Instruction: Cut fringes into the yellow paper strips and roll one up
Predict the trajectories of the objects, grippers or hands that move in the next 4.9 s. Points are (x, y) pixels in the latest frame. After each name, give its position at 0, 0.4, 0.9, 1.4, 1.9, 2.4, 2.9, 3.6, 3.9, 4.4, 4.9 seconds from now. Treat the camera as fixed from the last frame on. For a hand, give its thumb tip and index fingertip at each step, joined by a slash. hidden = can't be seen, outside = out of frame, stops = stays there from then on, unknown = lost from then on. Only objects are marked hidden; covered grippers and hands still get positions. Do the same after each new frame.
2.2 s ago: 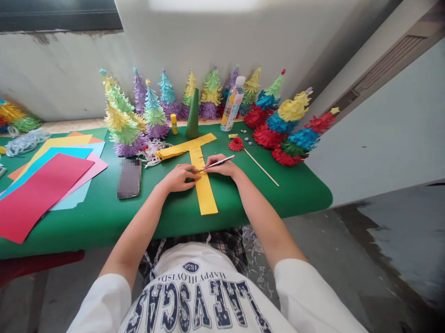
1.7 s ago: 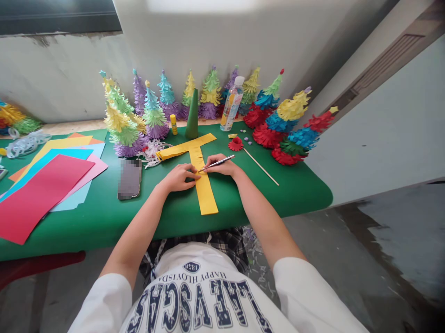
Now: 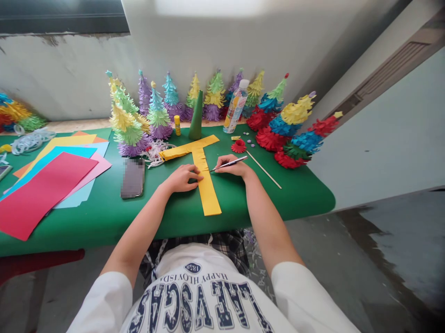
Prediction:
slim craft knife: (229, 164) (231, 164) (229, 164) (227, 164) (224, 165) (223, 165) (229, 162) (224, 164) (233, 158) (237, 155) (237, 155)
left hand: (197, 184)/(203, 180) (197, 186)/(204, 179) (201, 188)/(207, 178) (202, 188)/(208, 178) (202, 188)/(208, 178) (201, 187)/(207, 178) (201, 187)/(206, 178) (199, 193)/(206, 178) (201, 191)/(205, 178) (202, 195)/(205, 177) (206, 189)/(202, 179)
right hand: (215, 172)/(219, 169) (216, 171)/(220, 168) (213, 172)/(215, 169) (211, 171)/(213, 169) (209, 172)/(210, 170) (207, 172)/(209, 170) (211, 168)/(212, 165) (208, 172)/(210, 169) (214, 159)/(217, 159) (219, 152)/(223, 153) (220, 151)/(224, 153)

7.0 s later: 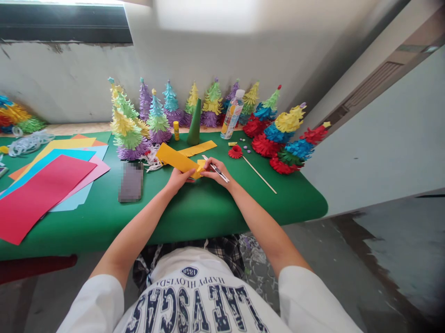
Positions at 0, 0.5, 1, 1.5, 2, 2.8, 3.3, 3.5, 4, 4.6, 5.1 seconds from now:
folded yellow paper strip: (191, 167) (201, 179) (201, 175) (202, 179) stops
slim craft knife: (217, 170) (238, 163) (227, 163) (220, 164) (218, 165) (217, 166) (219, 166) (221, 166) (228, 166) (224, 165) (221, 166)
left hand: (197, 169)/(195, 166) (198, 178)/(203, 178) (196, 182)/(202, 179) (195, 189)/(201, 180) stops
right hand: (200, 174)/(207, 168) (229, 148)/(220, 153) (211, 163)/(208, 163) (204, 171)/(206, 170) (204, 173)/(205, 170) (204, 175)/(205, 173) (206, 175)/(206, 173) (208, 175)/(208, 172) (214, 174)/(216, 171) (209, 172)/(210, 170) (206, 174)/(207, 171)

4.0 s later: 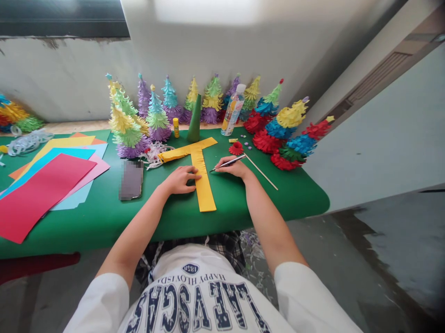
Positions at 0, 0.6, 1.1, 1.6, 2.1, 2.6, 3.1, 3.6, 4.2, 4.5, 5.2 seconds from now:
slim craft knife: (228, 163) (224, 162) (221, 163) (219, 164) (219, 165) (219, 165) (222, 165) (229, 163) (223, 163) (223, 163) (218, 165)
right hand: (215, 171)/(216, 168) (209, 169)/(210, 167) (206, 171)/(207, 168) (206, 173)/(206, 169) (205, 174)/(206, 171) (206, 173)/(206, 171) (209, 173)/(210, 171) (215, 172)/(217, 170) (209, 171)/(210, 169) (208, 170)/(209, 168) (205, 174)/(205, 170)

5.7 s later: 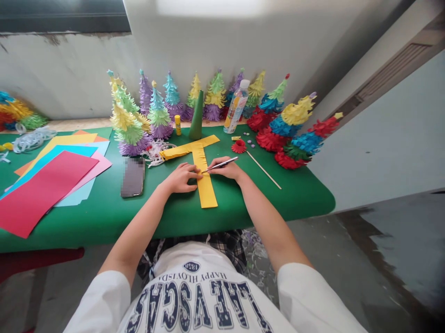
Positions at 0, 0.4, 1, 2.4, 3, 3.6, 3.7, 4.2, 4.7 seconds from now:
folded yellow paper strip: (203, 176) (204, 176) (203, 175) (204, 176) (203, 176) (204, 176) (204, 176) (202, 163) (196, 159)
slim craft knife: (220, 164) (226, 163) (230, 163) (222, 166) (229, 164) (237, 157) (240, 156) (238, 156) (219, 166)
left hand: (196, 186)/(203, 178) (196, 186)/(203, 179) (195, 187)/(204, 179) (195, 187)/(203, 180) (195, 188)/(202, 180) (201, 197)/(206, 176) (202, 196)/(205, 176) (198, 170)/(198, 172) (195, 164)/(195, 163)
right hand: (208, 173)/(208, 170) (212, 172)/(213, 170) (216, 172)/(218, 170) (208, 174)/(208, 172) (215, 173)/(216, 171) (219, 162)/(222, 160) (220, 159)/(223, 158) (218, 154)/(220, 155) (201, 168)/(211, 164)

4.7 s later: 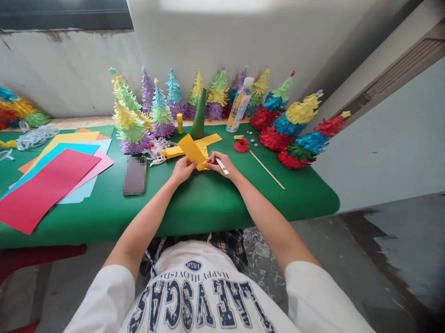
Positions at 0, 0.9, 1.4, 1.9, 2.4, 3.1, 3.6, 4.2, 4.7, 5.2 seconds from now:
folded yellow paper strip: (197, 157) (196, 159) (196, 159) (196, 158) (195, 159) (202, 170) (204, 167) stops
slim craft knife: (221, 165) (220, 167) (221, 167) (220, 166) (223, 165) (238, 156) (231, 158) (225, 161) stops
left hand: (196, 163)/(197, 162) (201, 165)/(199, 161) (200, 164)/(198, 162) (201, 165)/(200, 163) (198, 162)/(197, 160) (198, 181)/(206, 178) stops
right hand: (203, 167)/(213, 163) (201, 168)/(210, 165) (201, 169)/(210, 165) (202, 168)/(210, 165) (203, 165)/(212, 163) (225, 147)/(218, 153) (213, 161)/(215, 160) (210, 167)/(212, 166) stops

